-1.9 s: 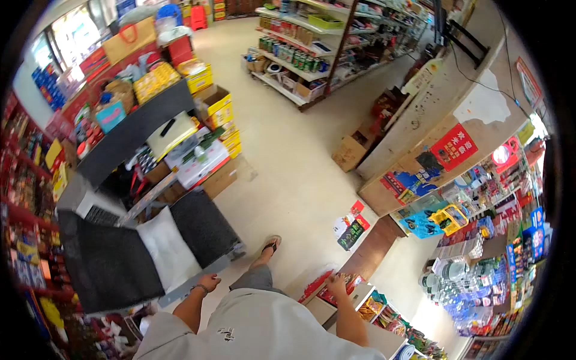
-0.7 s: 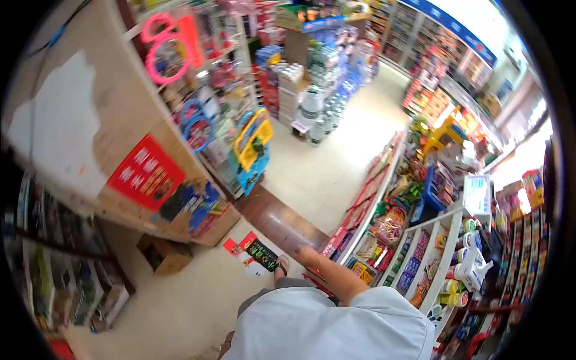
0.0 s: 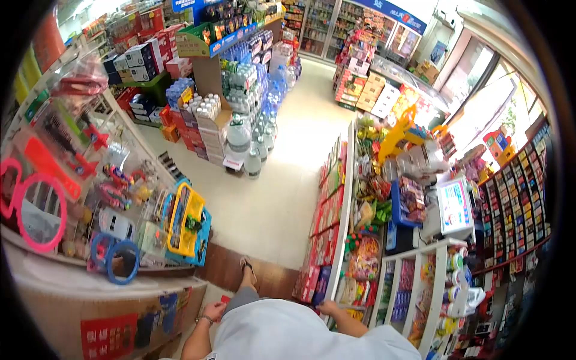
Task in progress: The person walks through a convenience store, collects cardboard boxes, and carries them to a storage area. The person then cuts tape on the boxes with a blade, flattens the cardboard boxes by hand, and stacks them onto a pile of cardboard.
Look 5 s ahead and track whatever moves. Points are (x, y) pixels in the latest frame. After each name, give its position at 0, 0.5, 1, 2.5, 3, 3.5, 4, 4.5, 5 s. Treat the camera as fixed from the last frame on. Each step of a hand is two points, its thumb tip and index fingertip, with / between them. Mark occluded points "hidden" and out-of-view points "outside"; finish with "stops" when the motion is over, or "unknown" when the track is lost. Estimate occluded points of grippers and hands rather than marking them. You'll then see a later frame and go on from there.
left hand: (224, 303)/(223, 304) (227, 204)/(224, 204) (230, 222)/(228, 227) (153, 180)/(155, 180) (119, 146)/(119, 149) (105, 128)/(105, 130) (97, 151)/(96, 153) (88, 119)/(89, 119) (114, 107)/(117, 108)
right hand: (314, 307)/(320, 306) (293, 247)/(294, 247) (320, 210)/(322, 209) (169, 77)/(176, 72) (173, 85)/(177, 80) (164, 97)/(170, 96) (103, 97)/(105, 98) (129, 109)/(131, 112) (118, 132)/(120, 136)

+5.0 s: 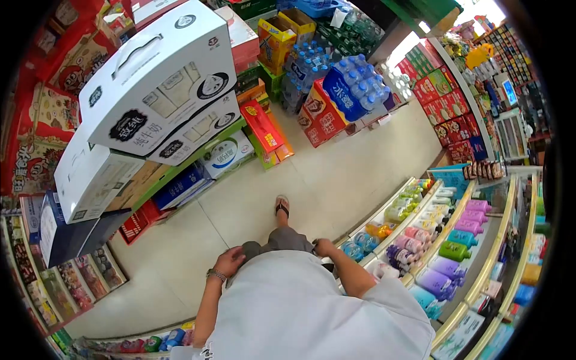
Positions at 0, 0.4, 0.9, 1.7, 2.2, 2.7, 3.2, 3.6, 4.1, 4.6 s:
left hand: (243, 257)/(240, 248) (218, 280)/(219, 281) (217, 306)/(218, 304) (170, 321)/(172, 319) (139, 308)/(141, 307) (79, 274)/(80, 273) (71, 244)/(73, 242) (65, 214)/(67, 214) (45, 166)/(47, 166) (46, 174)/(47, 177)
right hand: (310, 250)/(313, 247) (316, 170)/(318, 166) (152, 226)/(153, 216) (146, 169)/(151, 156) (145, 204)/(152, 200) (94, 249)/(99, 246) (64, 176)/(68, 169) (65, 153)/(70, 146) (63, 148)/(68, 144) (76, 112)/(80, 114)

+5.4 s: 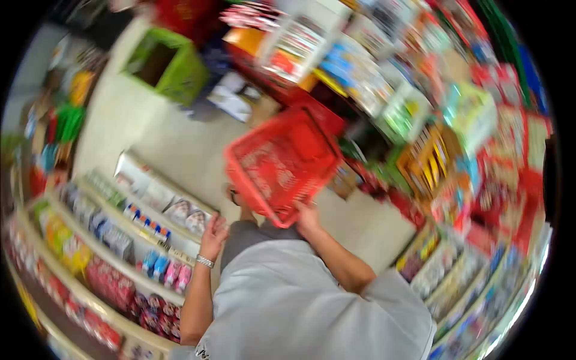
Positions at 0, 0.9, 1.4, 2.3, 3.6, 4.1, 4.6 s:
red shopping basket: (284, 164) (309, 228) (366, 272) (399, 279) (401, 275) (402, 275) (408, 266)
red shopping basket: (404, 202) (404, 202) (404, 202) (403, 206) (409, 251) (399, 276) (403, 266)
left hand: (226, 228)/(215, 215) (253, 237)/(263, 219) (350, 276)/(358, 260) (400, 206)/(394, 196) (400, 269)/(401, 260) (397, 281)/(400, 272) (404, 273)/(400, 265)
right hand: (296, 201)/(297, 194) (341, 260)/(348, 260) (356, 287)/(354, 281) (396, 296)/(394, 294) (400, 294)/(398, 290) (406, 296)/(403, 294) (406, 288)/(407, 285)

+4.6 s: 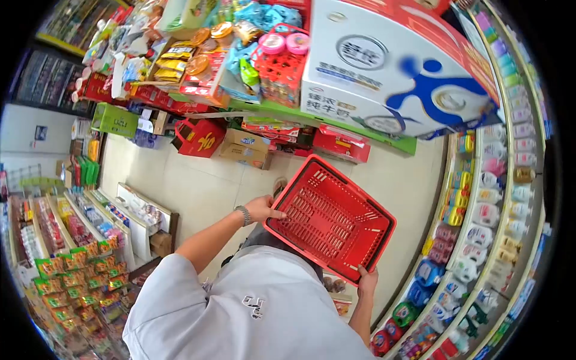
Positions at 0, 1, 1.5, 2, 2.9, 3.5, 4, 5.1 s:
red shopping basket: (330, 217) (336, 188) (353, 154) (350, 145) (350, 145) (350, 145) (350, 145) hidden
red shopping basket: (330, 220) (336, 191) (354, 158) (349, 149) (349, 149) hidden hidden hidden
left hand: (283, 216)/(278, 206) (253, 229)/(249, 218) (256, 255)/(250, 249) (251, 254)/(246, 249) (183, 235)/(183, 234) (167, 227)/(169, 227) (137, 221)/(141, 221) (112, 183)/(114, 183)
right hand: (359, 266)/(365, 259) (369, 219)/(371, 213) (381, 168)/(383, 163) (369, 170)/(382, 162) (258, 190)/(263, 178) (197, 148)/(204, 144) (171, 164)/(177, 162) (103, 119)/(111, 120)

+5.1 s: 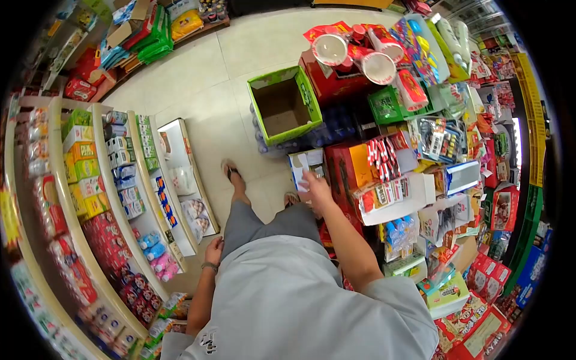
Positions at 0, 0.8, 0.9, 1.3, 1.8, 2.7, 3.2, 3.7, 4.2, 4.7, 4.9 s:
green cardboard tea box: (284, 104) (165, 85) (164, 66) (188, 13) outside outside (432, 4) (458, 14) (476, 29) (493, 52) (499, 61)
left hand: (222, 243)/(222, 237) (132, 85)/(134, 82) (134, 71)/(134, 65) (146, 13)/(152, 11) outside outside outside unknown
right hand: (305, 173)/(305, 174) (187, 79)/(196, 75) (187, 57)/(197, 52) outside outside unknown

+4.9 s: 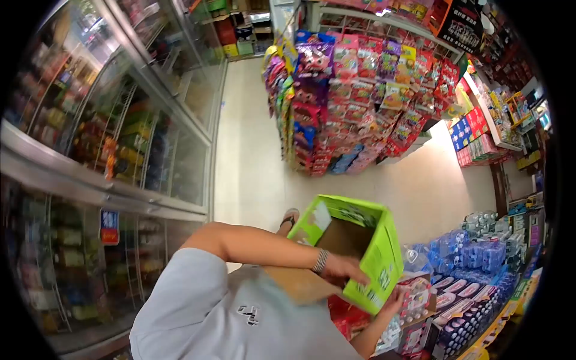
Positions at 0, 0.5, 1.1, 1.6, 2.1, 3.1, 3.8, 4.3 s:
green cardboard tea box: (347, 252) (418, 219) (474, 185) (496, 189) (514, 173) (527, 172) (531, 169) (534, 168)
left hand: (366, 284)/(377, 283) (394, 242)/(405, 237) (472, 184)/(474, 185) (499, 166)/(500, 166) (501, 162)/(504, 164) (526, 166)/(525, 170) (531, 154)/(531, 160) (535, 157)/(532, 154)
right hand: (404, 292)/(399, 286) (429, 242)/(435, 246) (475, 205)/(477, 206) (482, 199)/(476, 203) (517, 170)/(520, 175) (525, 156)/(525, 155) (533, 186)/(531, 187) (536, 186)/(534, 183)

